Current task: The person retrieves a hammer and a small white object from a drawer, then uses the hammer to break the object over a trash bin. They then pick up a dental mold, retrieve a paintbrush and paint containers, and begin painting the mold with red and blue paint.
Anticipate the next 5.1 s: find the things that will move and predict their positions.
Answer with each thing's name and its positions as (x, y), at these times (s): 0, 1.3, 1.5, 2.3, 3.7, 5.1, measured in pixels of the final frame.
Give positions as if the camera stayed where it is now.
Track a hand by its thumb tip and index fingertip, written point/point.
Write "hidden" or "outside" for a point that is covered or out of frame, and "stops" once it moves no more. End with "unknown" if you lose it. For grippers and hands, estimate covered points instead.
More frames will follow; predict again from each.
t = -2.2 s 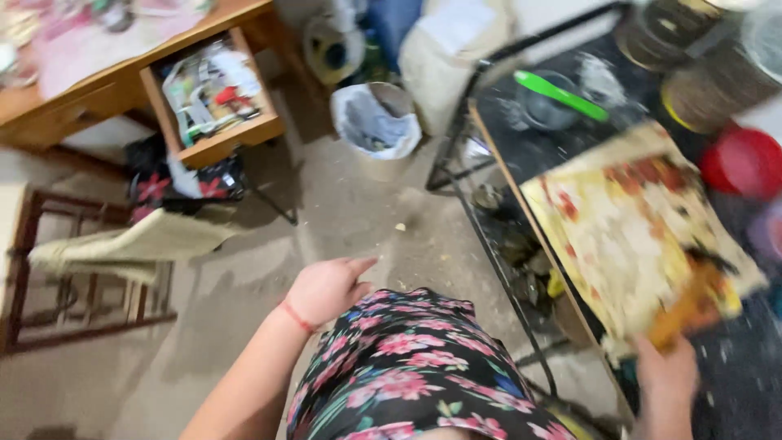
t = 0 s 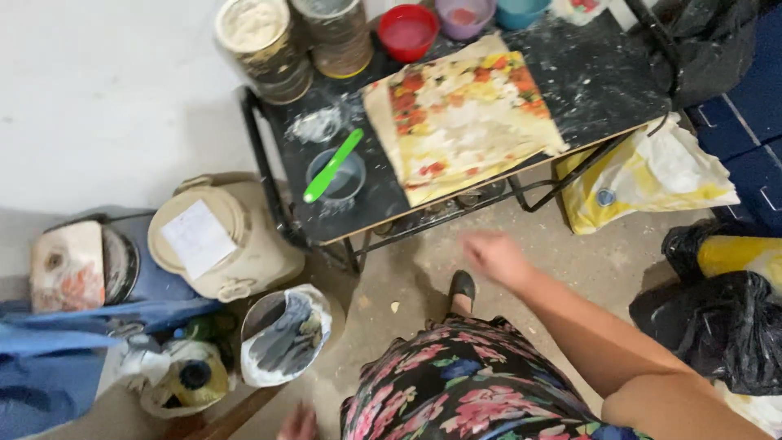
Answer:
right hand: (467, 246)/(464, 249) (575, 130)/(568, 126) (664, 186)/(658, 167) outside outside outside

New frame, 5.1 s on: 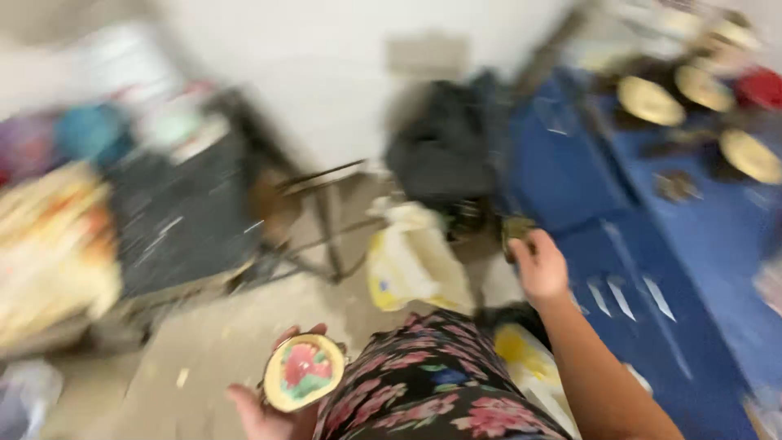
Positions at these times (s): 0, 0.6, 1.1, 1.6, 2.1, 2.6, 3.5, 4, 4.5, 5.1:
dental mold in metal flask: (304, 369) outside outside outside outside hidden hidden hidden hidden hidden
metal flask ring: (518, 236) (263, 316) outside outside outside hidden hidden hidden hidden hidden
left hand: (230, 388)/(297, 335) outside outside outside outside outside outside outside outside outside
right hand: (515, 242)/(524, 245) (274, 330)/(276, 305) outside outside outside outside outside outside outside outside

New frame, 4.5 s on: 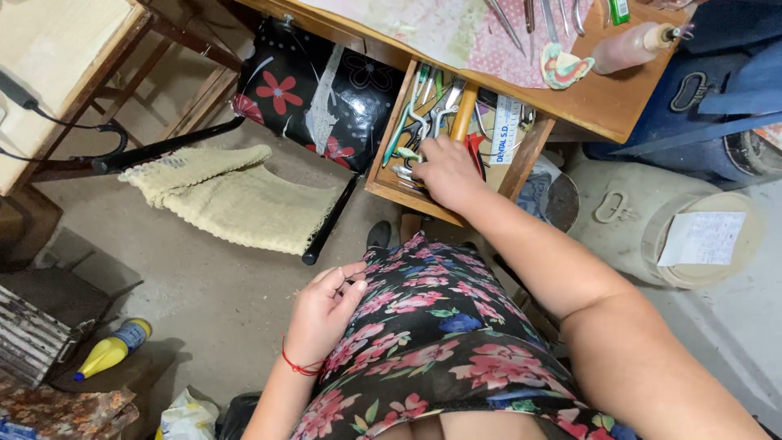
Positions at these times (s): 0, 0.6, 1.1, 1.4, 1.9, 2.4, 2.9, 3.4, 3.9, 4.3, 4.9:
wooden tool drawer: (458, 144) (458, 144) (458, 144) (458, 144) (460, 146) (482, 120) (489, 153) (489, 153) (471, 128) (465, 137) (461, 117)
blue paintbrush: hidden hidden hidden (484, 123) (569, 205) (612, 288) (538, 394) (539, 346) (478, 173) (421, 133) (475, 189)
yellow utility knife: (444, 191) (444, 191) (444, 191) (444, 191) (444, 191) (444, 191) (444, 191) (444, 191) (444, 191) (469, 175) (520, 142)
left hand: (361, 284)/(365, 270) (359, 292)/(361, 278) (350, 293)/(356, 278) (396, 247)/(400, 237) (429, 216)/(415, 207) (456, 191)/(453, 149) (475, 342)/(470, 338) (447, 212)/(430, 219) (456, 195)/(465, 164) (444, 224)/(446, 186) (466, 190)/(468, 156)
right hand: (420, 178)/(414, 172) (421, 175)/(424, 179) (419, 173)/(424, 179) (472, 133)/(463, 126) (552, 195)/(527, 182) (600, 265)/(584, 245) (523, 366)/(503, 343) (520, 315)/(509, 306) (487, 184)/(482, 172) (442, 127)/(438, 130) (507, 161)/(530, 138)

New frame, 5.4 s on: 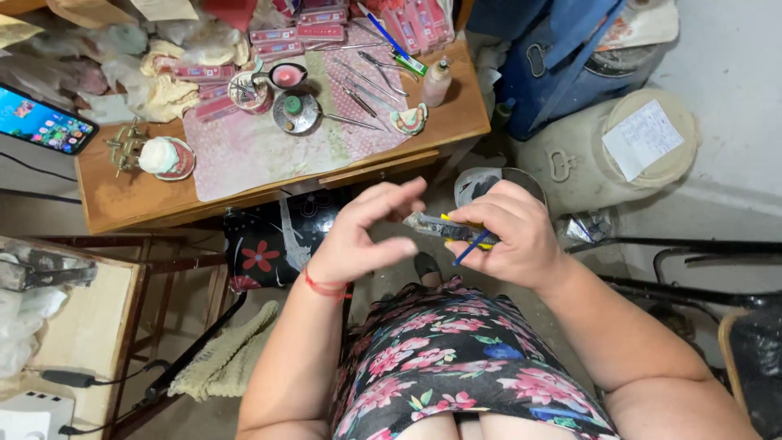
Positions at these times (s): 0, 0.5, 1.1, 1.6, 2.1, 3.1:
blue paintbrush: (474, 244) (527, 394) outside outside outside (665, 407)
yellow utility knife: (450, 229) (496, 373) outside outside outside hidden
left hand: (419, 241)/(421, 185) (483, 382)/(488, 341) outside/(670, 422) outside/(662, 409) (657, 431)/(651, 423) (580, 363)/(551, 361)
right hand: (442, 238)/(449, 219) (480, 381)/(504, 359) outside outside outside (617, 392)/(597, 382)

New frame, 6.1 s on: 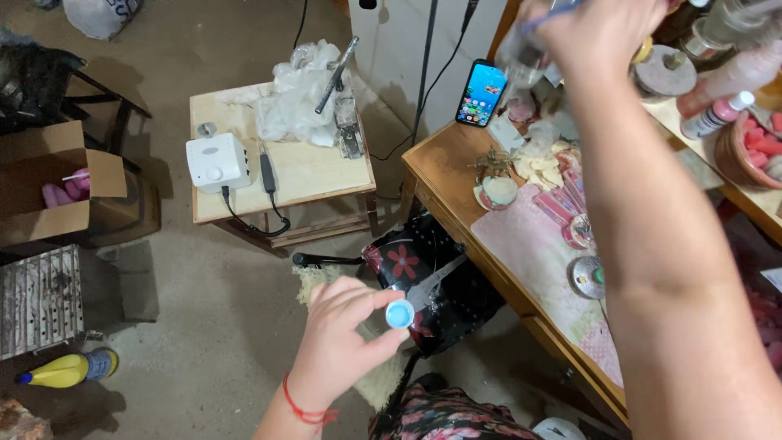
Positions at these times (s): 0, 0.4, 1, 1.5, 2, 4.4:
blue paintbrush: (556, 13) (601, 238) (685, 349) (693, 362) (697, 355) hidden
small blue and white cap: (400, 314) (476, 311) (586, 426) (567, 426) (570, 404) (345, 362)
clear bottle: (523, 51) (551, 230) (618, 325) (639, 332) (649, 323) hidden
left hand: (406, 331)/(401, 302) (471, 310)/(469, 273) (548, 371)/(556, 330) (547, 374)/(552, 341) (550, 367)/(556, 328) (356, 378)/(352, 346)
right hand: (530, 32)/outside (520, 247)/(571, 200) (594, 332)/(605, 308) (600, 340)/(607, 320) (608, 337)/(611, 313) unknown

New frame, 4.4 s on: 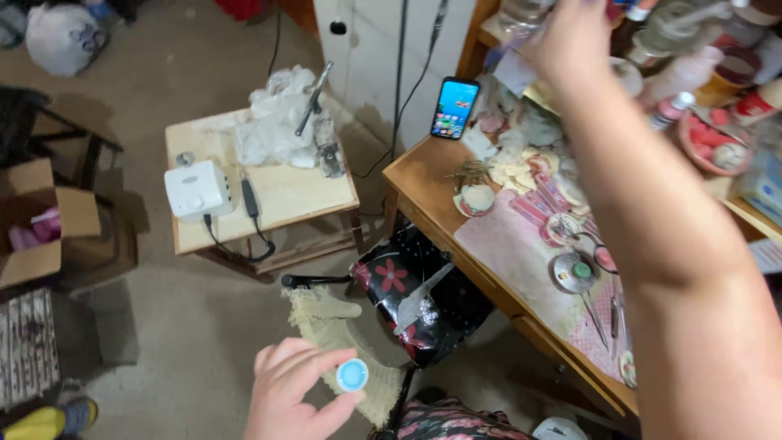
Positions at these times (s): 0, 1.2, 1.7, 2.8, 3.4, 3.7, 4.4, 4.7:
blue paintbrush: hidden outside outside outside outside outside outside (556, 329)
small blue and white cap: (352, 374) outside outside outside outside hidden hidden hidden
left hand: (361, 392)/(354, 360) outside outside outside outside (614, 317)/(618, 311) (781, 192)/(760, 178) (613, 265)/(622, 238)

